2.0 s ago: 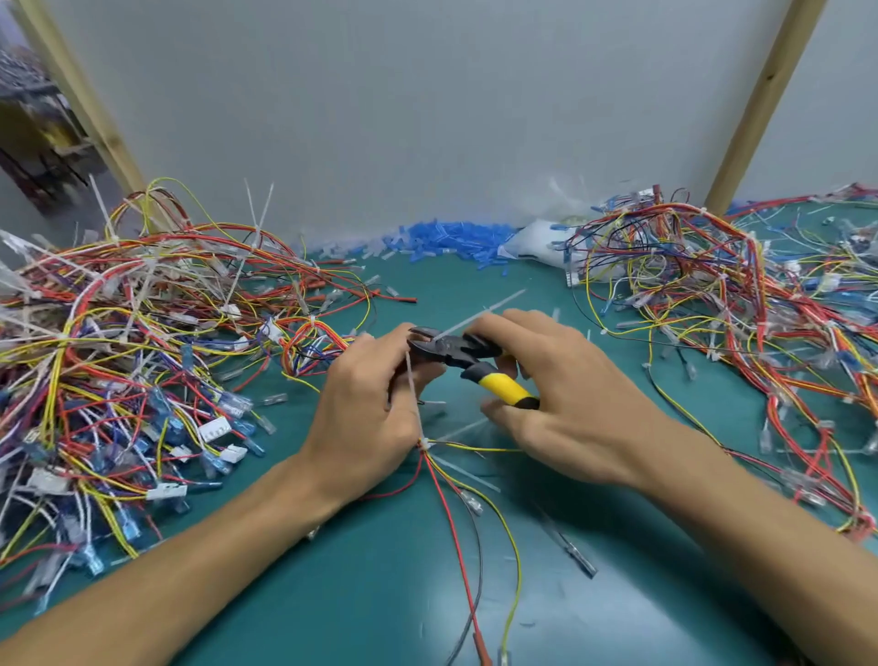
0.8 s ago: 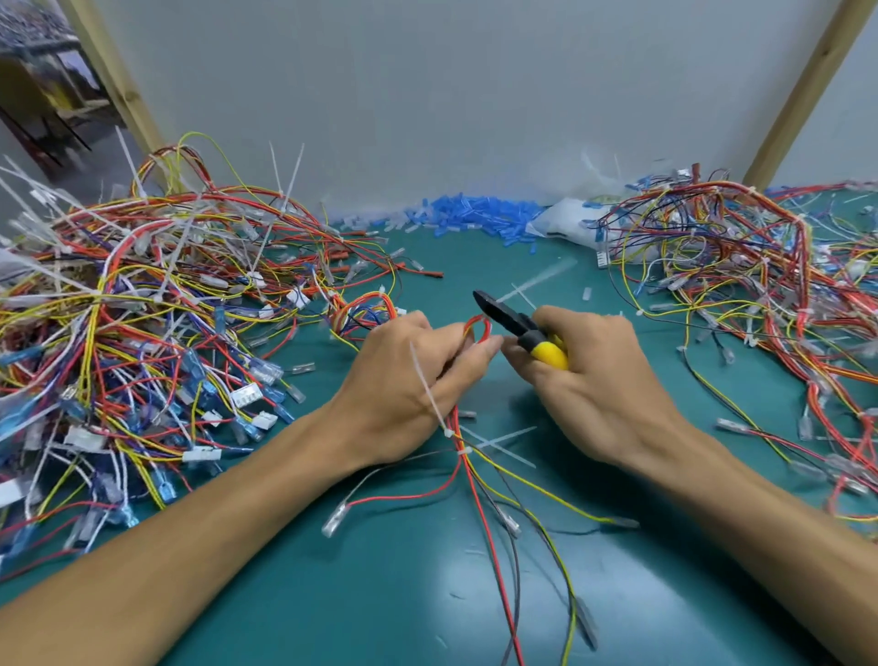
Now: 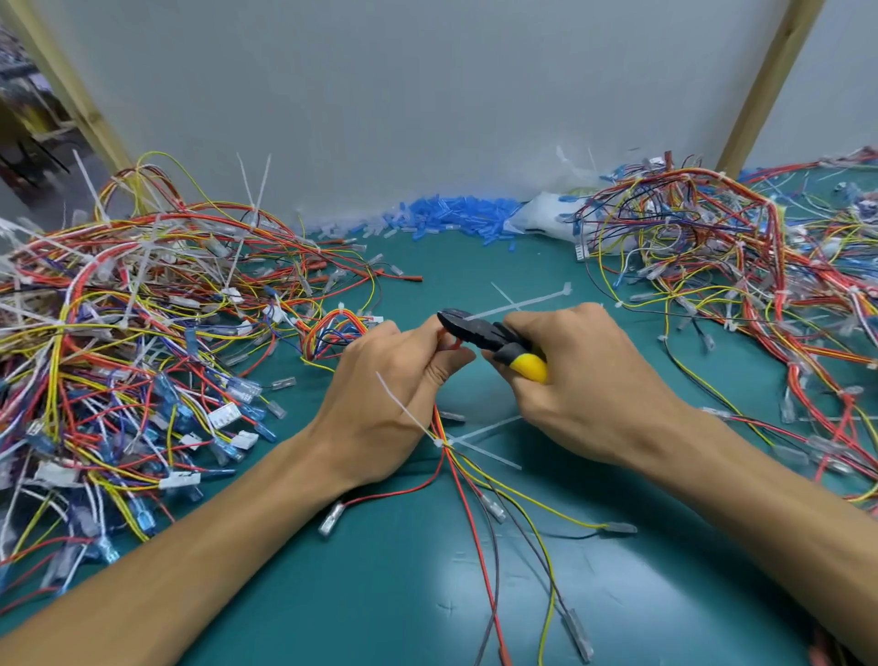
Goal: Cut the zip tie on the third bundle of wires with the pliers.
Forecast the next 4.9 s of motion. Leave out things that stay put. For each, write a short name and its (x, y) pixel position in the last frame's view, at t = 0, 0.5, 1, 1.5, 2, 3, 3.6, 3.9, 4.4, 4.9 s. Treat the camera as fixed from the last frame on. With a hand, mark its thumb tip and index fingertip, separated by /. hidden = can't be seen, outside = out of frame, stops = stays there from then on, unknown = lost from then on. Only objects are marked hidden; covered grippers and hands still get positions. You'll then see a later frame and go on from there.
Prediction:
black and yellow cutting pliers: (505, 350) (505, 349) (509, 340) (513, 346) (516, 340) (517, 350) (513, 358) (509, 345) (512, 357) (530, 335)
left hand: (462, 336)/(447, 357) (460, 332)/(461, 343) (459, 330)/(450, 350) (459, 328)/(456, 342) (458, 327)/(439, 350) (451, 334)/(431, 358) (458, 331)/(432, 359) (454, 323)/(432, 349) (458, 325)/(436, 358) (446, 315)/(421, 355)
right hand: (500, 359)/(534, 370) (493, 358)/(535, 377) (470, 364)/(524, 354) (485, 356)/(504, 375) (487, 351)/(513, 353) (529, 363)/(530, 366) (516, 365)/(529, 378) (485, 348)/(512, 357) (506, 364)/(530, 380) (497, 337)/(547, 356)

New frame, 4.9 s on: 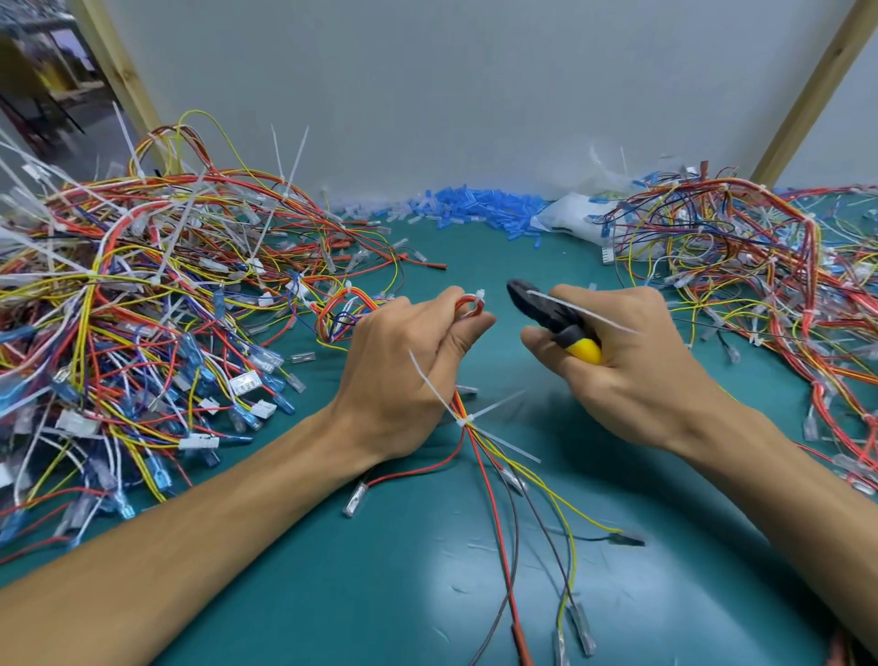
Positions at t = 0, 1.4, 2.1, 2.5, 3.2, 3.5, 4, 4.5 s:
black and yellow cutting pliers: (564, 328) (528, 341) (579, 304) (661, 269) (665, 256) (579, 305) (567, 326) (567, 323)
zip-tied bundle of red, yellow and black wires: (460, 406) (443, 342) (472, 357) (487, 343) (485, 330) (467, 305) (475, 307) (478, 308)
white zip tie tail: (583, 310) hidden (569, 446) stops
left hand: (481, 301)/(451, 339) (430, 251)/(424, 296) (468, 327)/(481, 322) (550, 375)/(466, 328) (498, 327)/(462, 360) (480, 300)/(451, 332) (485, 303)/(454, 326) (484, 307)/(454, 329)
right hand: (529, 328)/(580, 350) (480, 356)/(490, 376) (554, 328)/(544, 330) (577, 268)/(576, 282) (598, 263)/(596, 280) (566, 317)/(572, 322) (550, 336)/(568, 344) (549, 333)/(570, 343)

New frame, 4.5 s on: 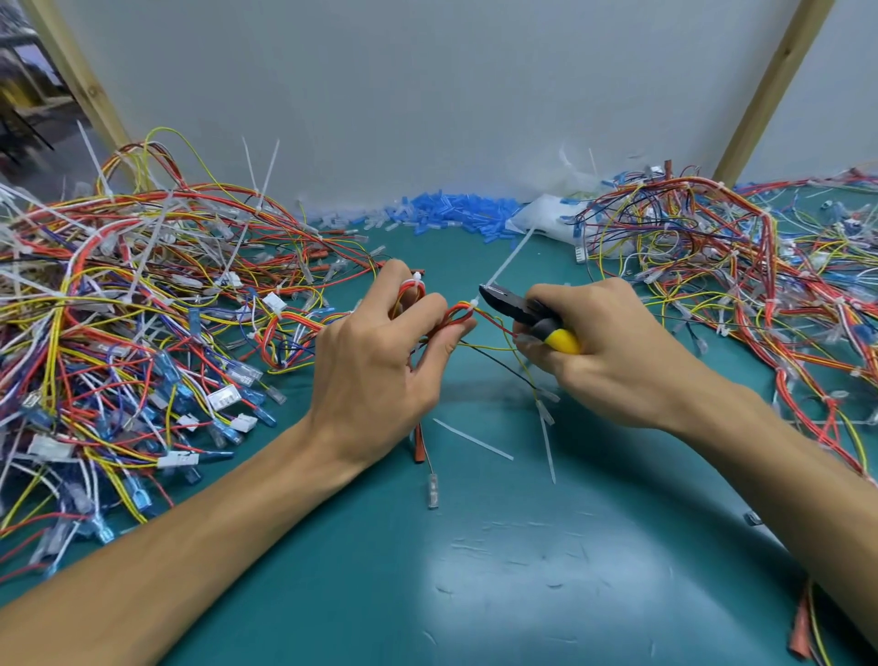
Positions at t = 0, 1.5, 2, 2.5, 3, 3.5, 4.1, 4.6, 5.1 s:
right hand: (524, 334)/(544, 342) (523, 342)/(544, 353) (526, 345)/(541, 356) (537, 351)/(553, 361) (534, 350)/(555, 360) (534, 351)/(559, 362) (526, 355)/(552, 364) (534, 358)/(552, 368) (524, 358)/(539, 364)

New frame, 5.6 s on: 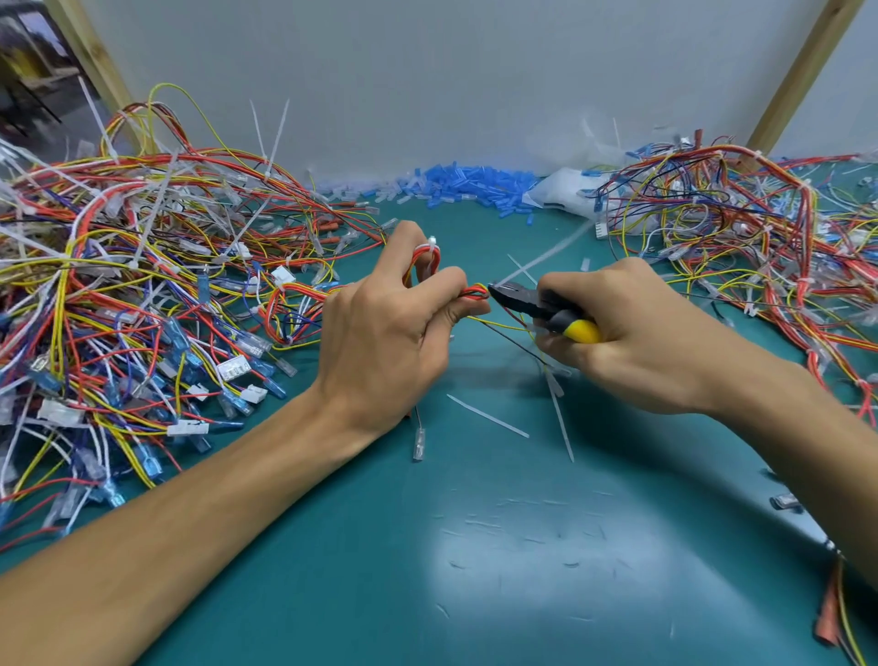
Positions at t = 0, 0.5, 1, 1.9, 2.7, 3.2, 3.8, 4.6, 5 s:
black and yellow cutting pliers: (556, 316) (540, 323) (534, 327) (540, 316) (569, 286) (629, 251) (613, 256) (541, 324) (582, 267)
zip-tied bundle of red, yellow and black wires: (466, 293) (463, 296) (463, 297) (469, 288) (457, 280) (462, 283) (488, 304) (479, 272) (488, 281)
left hand: (479, 280)/(448, 302) (478, 284)/(443, 308) (473, 284)/(438, 312) (488, 276)/(446, 312) (436, 251)/(444, 300) (409, 337)/(452, 273) (466, 327)/(497, 321) (505, 345)/(487, 353) (484, 319)/(496, 320)
right hand: (543, 333)/(573, 337) (532, 339)/(551, 352) (498, 342)/(558, 353) (515, 332)/(573, 344) (522, 302)/(513, 320) (568, 261)/(563, 271) (569, 255)/(576, 274) (505, 335)/(534, 328) (521, 281)/(532, 302)

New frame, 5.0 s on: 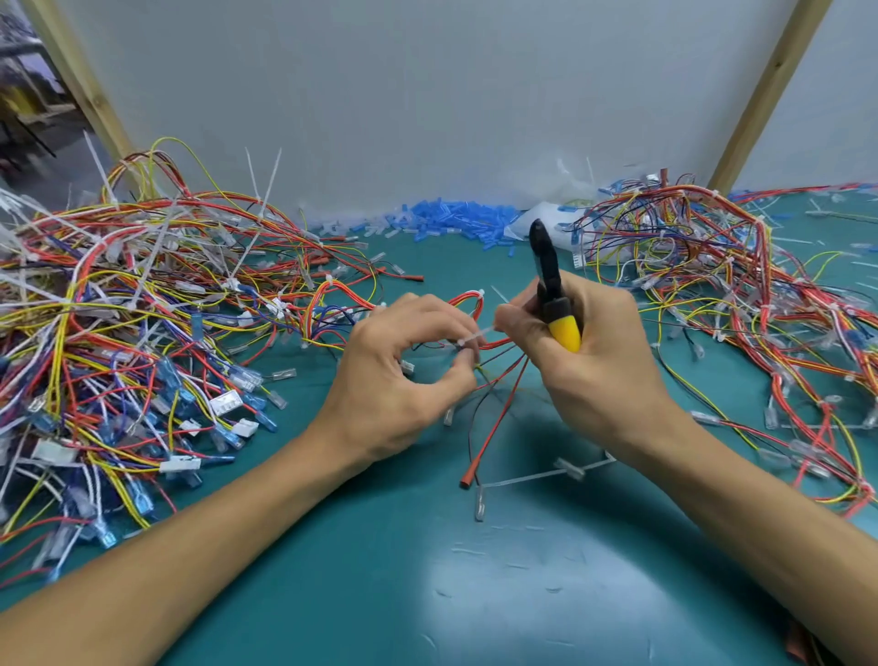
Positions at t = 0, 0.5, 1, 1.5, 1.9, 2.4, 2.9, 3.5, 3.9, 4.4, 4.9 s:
black and yellow cutting pliers: (556, 302) (579, 291) (537, 316) (528, 334) (533, 352) (531, 360) (533, 344) (534, 326) (633, 265) (555, 395) (644, 261)
zip-tied bundle of red, yellow and black wires: (469, 316) (475, 326) (463, 312) (458, 319) (465, 323) (468, 326) (466, 328) (492, 350) (533, 268) (476, 348) (517, 307)
left hand: (467, 351)/(478, 352) (476, 362)/(448, 380) (432, 316)/(433, 361) (453, 327)/(438, 366) (457, 343)/(444, 373) (465, 348)/(449, 384) (460, 334)/(443, 371) (491, 376)/(483, 400) (389, 266)/(420, 316) (434, 248)/(445, 224) (457, 215)/(486, 193)
right hand: (500, 315)/(511, 335) (521, 291)/(527, 312) (496, 325)/(524, 342) (500, 346)/(539, 349) (511, 374)/(559, 373) (485, 371)/(554, 380) (495, 372)/(558, 372) (504, 331)/(537, 348) (557, 254)/(564, 276) (521, 456)/(533, 454) (576, 248)/(549, 266)

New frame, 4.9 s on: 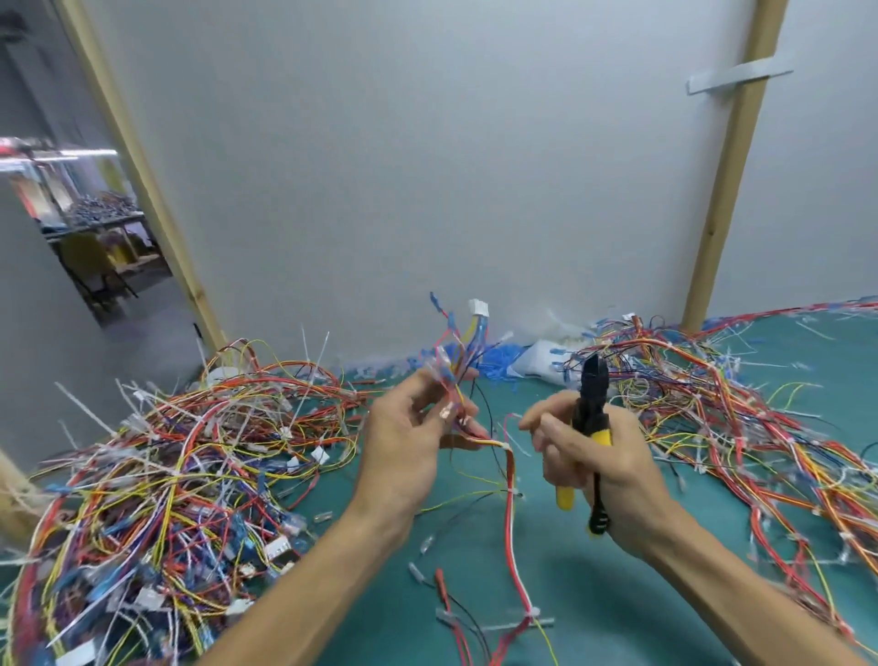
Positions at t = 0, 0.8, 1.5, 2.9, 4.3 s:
black and yellow cutting pliers: (591, 433) (613, 367) (589, 188) (580, 453) (651, 398)
zip-tied bundle of red, yellow and black wires: (508, 460) (529, 482) (532, 375) (695, 450) hidden
left hand: (454, 396)/(471, 386) (552, 508)/(534, 506) (528, 546)/(545, 510) outside/(543, 563) (654, 602)/(669, 559)
right hand: (539, 424)/(524, 435) (552, 339)/(556, 368) (541, 182)/(555, 196) (586, 464)/(601, 453) (655, 410)/(672, 400)

